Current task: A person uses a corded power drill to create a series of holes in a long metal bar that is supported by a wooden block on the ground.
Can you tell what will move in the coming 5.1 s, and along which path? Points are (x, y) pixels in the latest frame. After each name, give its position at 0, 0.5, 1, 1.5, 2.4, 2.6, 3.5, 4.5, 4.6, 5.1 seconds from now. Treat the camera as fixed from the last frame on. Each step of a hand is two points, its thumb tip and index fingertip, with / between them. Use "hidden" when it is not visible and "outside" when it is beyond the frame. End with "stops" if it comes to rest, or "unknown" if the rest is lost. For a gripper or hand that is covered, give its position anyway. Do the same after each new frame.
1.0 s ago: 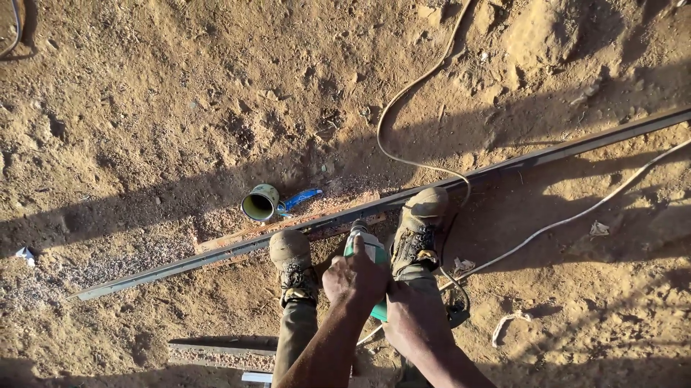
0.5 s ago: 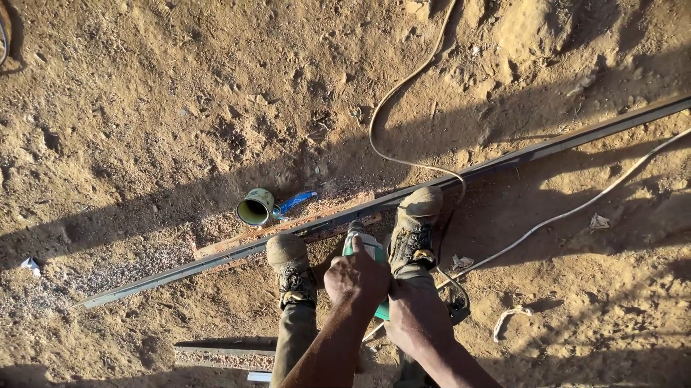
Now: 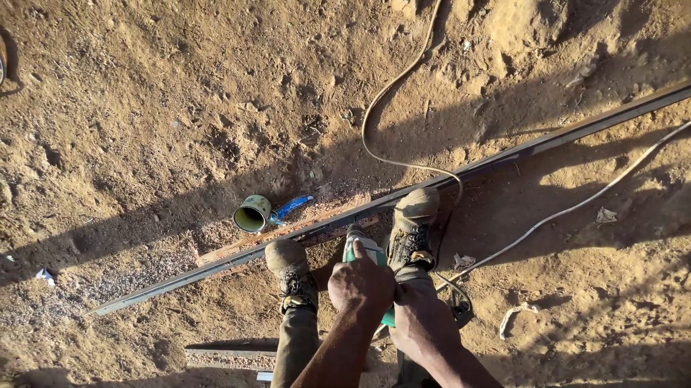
green corded power drill: (368, 269) (368, 268) (356, 273) (359, 268) (362, 258) (359, 261) (360, 258) (361, 259) (369, 262) (362, 253)
right hand: (397, 324)/(390, 299) (399, 316)/(389, 304) (375, 314)/(373, 297) (374, 309)/(376, 294) (375, 307)/(380, 290) (371, 309)/(379, 292) (374, 305)/(380, 283) (375, 305)/(381, 286) (377, 305)/(384, 288) (381, 295)/(382, 280)

